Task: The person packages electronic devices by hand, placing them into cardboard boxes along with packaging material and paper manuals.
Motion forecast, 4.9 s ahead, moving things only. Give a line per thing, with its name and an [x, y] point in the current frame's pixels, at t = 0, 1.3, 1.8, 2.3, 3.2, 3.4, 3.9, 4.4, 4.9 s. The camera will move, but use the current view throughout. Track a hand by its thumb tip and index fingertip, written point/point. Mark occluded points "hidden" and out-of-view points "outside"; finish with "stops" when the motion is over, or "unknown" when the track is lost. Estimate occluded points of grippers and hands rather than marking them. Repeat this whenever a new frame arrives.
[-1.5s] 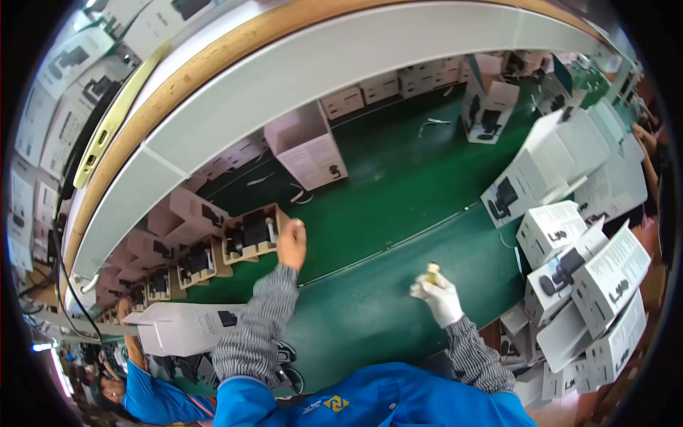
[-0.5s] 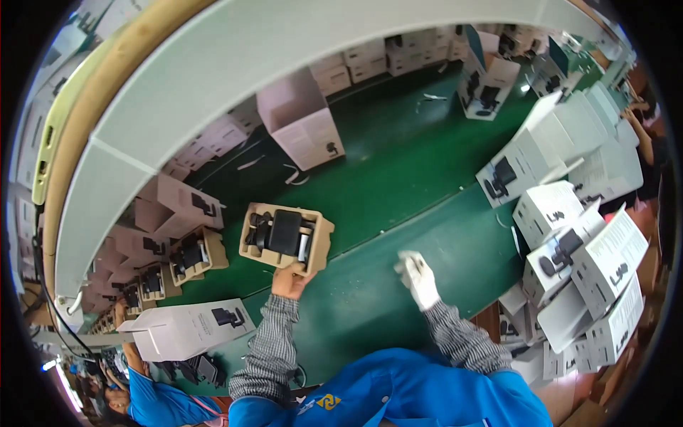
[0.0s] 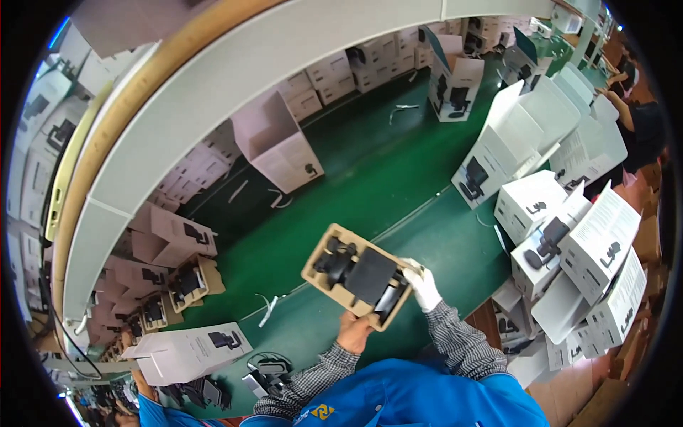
cardboard tray with black microphone: [357, 275] [444, 289] [447, 308] [442, 315] [409, 305] hidden hidden hidden hidden
white microphone box with teal lid: [277, 144] [351, 207] [386, 258] [385, 269] [367, 287] [358, 290] stops
small yellowish hand tool: hidden hidden hidden hidden [411, 325] [398, 305] [440, 303] [457, 278] [457, 283]
left hand: [373, 316]/[371, 300] [337, 221]/[333, 205] [370, 269]/[351, 256] [375, 294]/[360, 280] [378, 311]/[371, 296] [380, 312]/[372, 297] [404, 323]/[406, 303] [415, 326]/[423, 305] [416, 324]/[425, 304]
right hand: [404, 274]/[397, 262] [480, 310]/[477, 294] [479, 319]/[474, 306] [474, 321]/[467, 308] [415, 311]/[409, 302] [398, 294]/[390, 287] [440, 305]/[436, 309] [460, 284]/[464, 275] [458, 285]/[463, 282]

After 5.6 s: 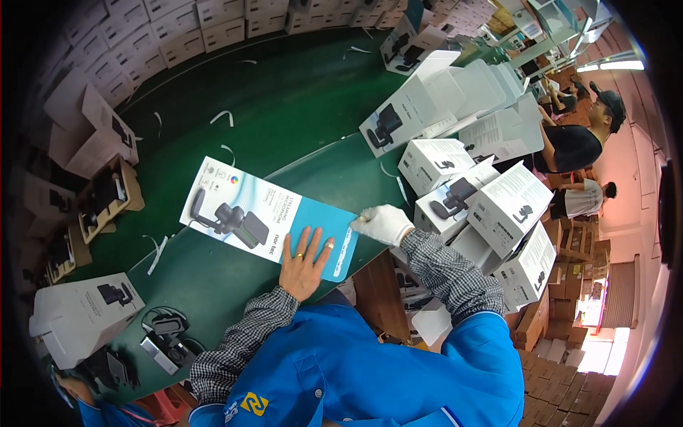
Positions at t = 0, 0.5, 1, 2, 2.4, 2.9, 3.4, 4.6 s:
white microphone box with teal lid: [242, 206] [236, 203] [276, 62] [294, 60] stops
cardboard tray with black microphone: [109, 199] [109, 199] [109, 199] [107, 213] [207, 218] [265, 231] [264, 249] [343, 255]
white microphone box with teal lid: [91, 132] [91, 132] [91, 132] [91, 132] [91, 132] [91, 132] [91, 157] [255, 204]
small yellowish hand tool: [361, 219] [396, 232] [378, 264] [343, 274] [301, 201] [332, 223] [330, 232] hidden
white tape backing strip: [343, 250] [346, 185] hidden hidden hidden hidden hidden hidden
right hand: [359, 225]/[365, 229] [394, 243]/[397, 233] [372, 265]/[373, 258] [335, 279]/[339, 279] [293, 215]/[299, 211] [317, 224]/[321, 223] [318, 227]/[325, 225] [363, 256]/[371, 255]

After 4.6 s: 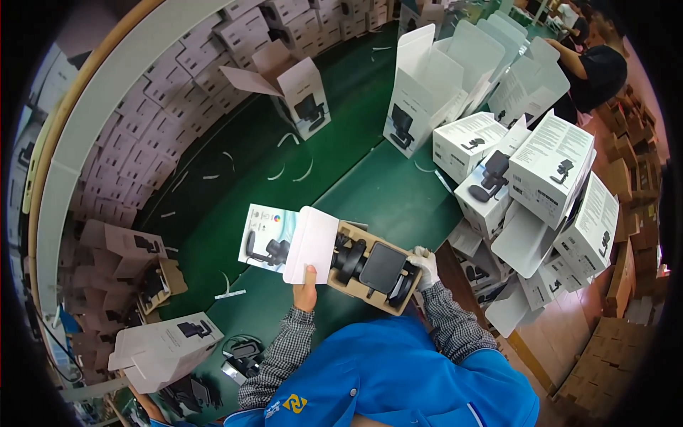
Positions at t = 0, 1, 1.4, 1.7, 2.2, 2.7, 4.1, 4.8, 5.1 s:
cardboard tray with black microphone: [370, 268] [358, 266] [356, 264] [356, 260] hidden hidden hidden hidden hidden
white microphone box with teal lid: [284, 241] [275, 244] [276, 245] [274, 237] [265, 245] [269, 242] [268, 245] [268, 241] [254, 246]
small yellowish hand tool: hidden hidden hidden hidden hidden hidden [381, 235] [407, 248] [416, 252]
white tape backing strip: hidden hidden hidden hidden hidden [359, 265] [359, 266] [354, 259] [404, 254]
left hand: [309, 268]/[300, 254] [301, 272]/[289, 259] [305, 272]/[294, 262] [305, 269]/[299, 259] [306, 273]/[299, 260] [347, 282]/[340, 260] [349, 281]/[345, 260] [345, 279]/[343, 258] [318, 271]/[310, 251]
right hand: [410, 262]/[417, 260] [335, 267]/[338, 260] [348, 275]/[347, 269] [409, 263]/[405, 263] [330, 247]/[325, 254] [383, 237]/[386, 244] [369, 247]/[392, 239] [386, 230]/[392, 244] [431, 227]/[439, 220]

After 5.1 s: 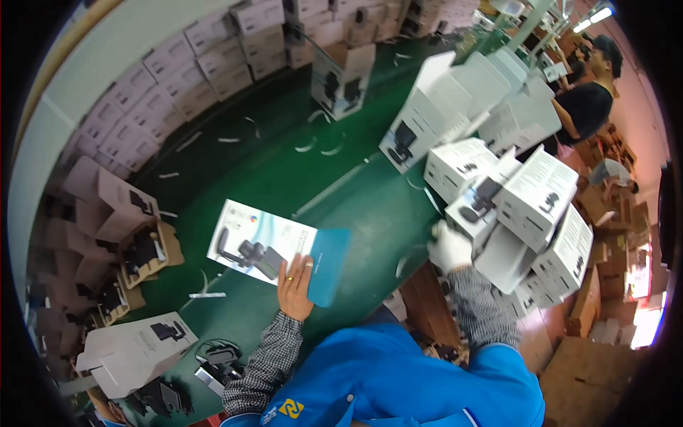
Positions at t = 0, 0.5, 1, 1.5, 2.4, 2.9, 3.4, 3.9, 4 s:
white microphone box with teal lid: [267, 246] [246, 128] [260, 140] stops
cardboard tray with black microphone: [149, 252] [149, 252] [149, 252] [158, 255] [298, 268] [325, 268] [335, 261] [361, 284] [365, 288]
white microphone box with teal lid: [115, 201] [115, 201] [115, 201] [115, 201] [115, 201] [127, 222] [150, 293] [204, 297] [213, 290]
small yellowish hand tool: [408, 264] [418, 272] [403, 278] [381, 282] hidden hidden hidden hidden hidden
left hand: [314, 276]/[309, 255] [212, 139]/[226, 139] [262, 192]/[253, 181] [183, 260]/[180, 261] [316, 300]/[307, 284] [144, 218]/[122, 204] [165, 318]/[145, 323] [259, 306]/[244, 293] [259, 304]/[246, 290]
right hand: [430, 241]/[437, 235] [412, 281]/[413, 275] [401, 293]/[406, 287] [373, 294]/[377, 289] [359, 249]/[352, 251] [378, 249]/[375, 251] [389, 244]/[385, 247] [402, 257]/[396, 263] [404, 264]/[399, 266]

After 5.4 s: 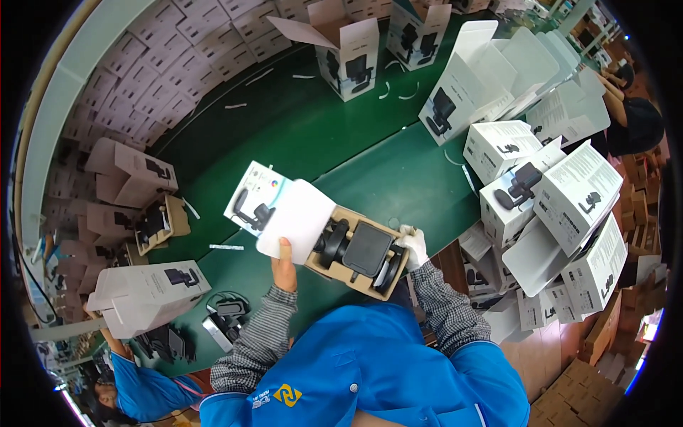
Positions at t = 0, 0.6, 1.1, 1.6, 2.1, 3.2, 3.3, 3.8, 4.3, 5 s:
cardboard tray with black microphone: [357, 251] [352, 240] [347, 241] hidden hidden hidden hidden hidden hidden hidden
white microphone box with teal lid: hidden [290, 207] [287, 210] [283, 213] [286, 213] [284, 214] [286, 213] [268, 210] [280, 84] [322, 64]
small yellowish hand tool: hidden hidden hidden [388, 228] [394, 203] [387, 196] [383, 202] [422, 208] [424, 231] [396, 237]
white tape backing strip: hidden hidden hidden [363, 231] [363, 231] [362, 234] [364, 235] [393, 246] hidden hidden
right hand: [406, 249]/[410, 244] [383, 226]/[384, 218] [357, 238]/[361, 242] [382, 233]/[383, 238] [396, 207]/[402, 208] [378, 209]/[393, 206] [375, 213]/[391, 209] [417, 212]/[424, 208] [418, 229]/[418, 234] [392, 243]/[393, 244]

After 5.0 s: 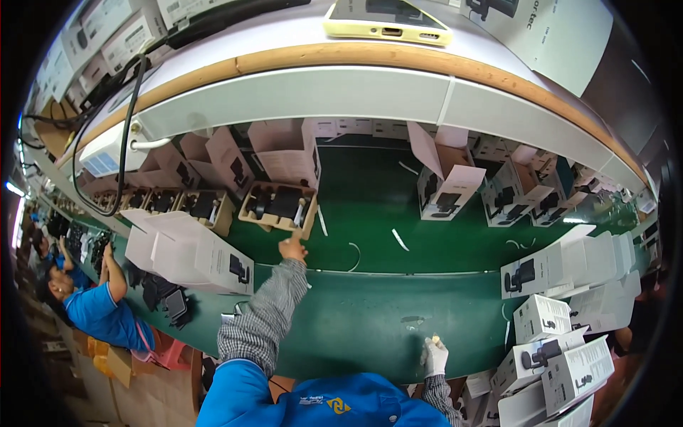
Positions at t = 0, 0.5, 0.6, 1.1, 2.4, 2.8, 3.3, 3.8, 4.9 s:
cardboard tray with black microphone: [277, 207] [304, 219] [347, 238] [423, 295] [444, 299] [479, 329] [446, 349] [440, 333] [446, 327]
white microphone box with teal lid: [286, 153] [286, 153] [286, 153] [286, 153] [323, 206] [380, 252] [406, 274] [397, 269] [395, 262]
left hand: [300, 229]/[302, 234] [316, 253]/[318, 249] [338, 285]/[343, 270] [393, 333]/[396, 323] [280, 228]/[283, 219] [357, 278]/[354, 264] [389, 289]/[384, 277] [382, 290]/[381, 279] [373, 281]/[371, 272]
right hand: [430, 342]/[430, 344] [430, 335]/[428, 337] [432, 331]/[429, 334] [445, 319]/[442, 317] [452, 312]/[450, 314] [481, 354]/[478, 356] [462, 362]/[461, 360] [455, 336]/[453, 335] [427, 300]/[418, 297]

